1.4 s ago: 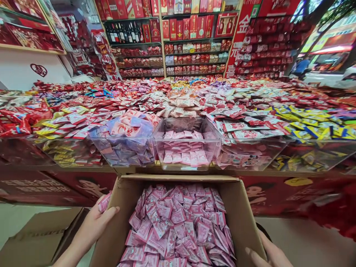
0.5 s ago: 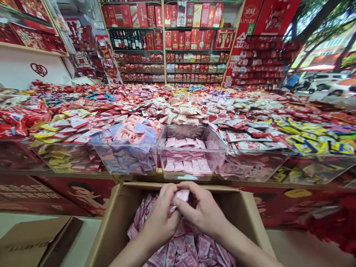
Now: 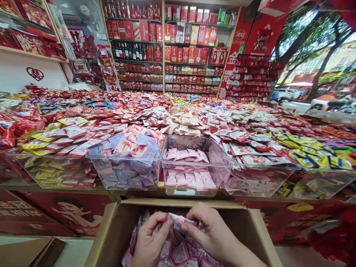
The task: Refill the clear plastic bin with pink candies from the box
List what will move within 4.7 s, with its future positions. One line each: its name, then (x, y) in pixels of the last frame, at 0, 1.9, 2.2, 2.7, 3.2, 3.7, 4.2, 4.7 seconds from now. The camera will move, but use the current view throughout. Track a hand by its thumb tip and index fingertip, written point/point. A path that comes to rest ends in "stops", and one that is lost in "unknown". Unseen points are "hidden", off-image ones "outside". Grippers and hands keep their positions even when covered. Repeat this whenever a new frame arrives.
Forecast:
small bunch of pink candy packets: (178, 222) hidden hidden hidden (185, 226) (188, 125) (186, 125) (194, 122)
left hand: (170, 218)/(171, 222) (175, 255)/(181, 243) (179, 245)/(179, 241) (180, 243)/(179, 242) (188, 215)/(193, 207) (183, 109)/(184, 103) (187, 130)/(187, 122) (192, 128)/(192, 132)
right hand: (186, 225)/(189, 229) (186, 161)/(182, 161) (184, 160)/(181, 159) (184, 160)/(182, 158) (183, 159)/(182, 157) (186, 125)/(185, 127) (195, 119)/(192, 109) (191, 122)/(199, 118)

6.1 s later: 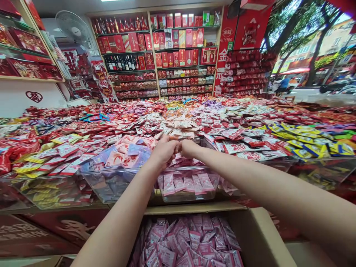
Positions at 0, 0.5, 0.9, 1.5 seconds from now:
right hand: (183, 155)/(179, 155) (180, 141)/(179, 141) outside/(178, 263) (187, 266)/(181, 253)

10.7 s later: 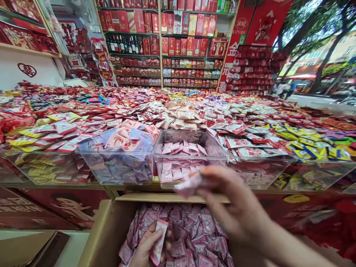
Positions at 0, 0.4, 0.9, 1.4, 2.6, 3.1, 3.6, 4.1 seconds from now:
pink candy packet: (159, 239) (162, 236) (163, 236) (166, 237) (169, 241) (171, 241) stops
pink candy packet: (189, 185) (180, 159) (176, 174) (174, 176) (176, 173) hidden hidden hidden
left hand: (165, 230)/(164, 225) (166, 233)/(166, 229) (167, 234)/(168, 230) (170, 238)/(171, 232) (174, 245)/(174, 239) (177, 248)/(176, 241) stops
right hand: (204, 194)/(198, 173) (187, 156)/(177, 157) (184, 172)/(180, 171) (184, 181)/(178, 181) (185, 174)/(186, 175) (183, 179)/(171, 175) (187, 173)/(185, 177) (191, 176)/(194, 178)

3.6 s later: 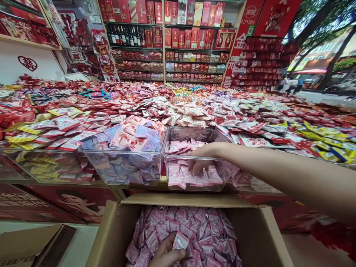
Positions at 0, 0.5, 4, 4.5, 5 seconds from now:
pink candy packet: (180, 245) (180, 246) hidden hidden (183, 236)
right hand: (197, 174)/(195, 177) (202, 177)/(204, 178) (182, 179)/(183, 185) (182, 174)/(180, 174) (185, 149)/(179, 149)

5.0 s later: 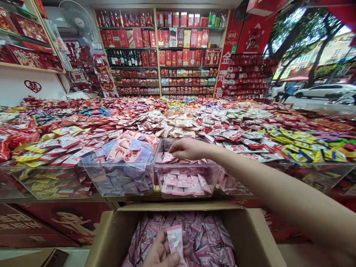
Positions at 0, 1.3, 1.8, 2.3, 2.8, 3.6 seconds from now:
left hand: (177, 250)/(175, 229) (183, 153)/(184, 153) (183, 153)/(183, 152) (181, 150)/(184, 149) outside/(196, 246) (175, 229)/(171, 225)
right hand: (175, 159)/(169, 159) (201, 161)/(200, 163) (196, 184)/(201, 184) (188, 162)/(183, 161) outside/(199, 245) (204, 246)/(201, 243)

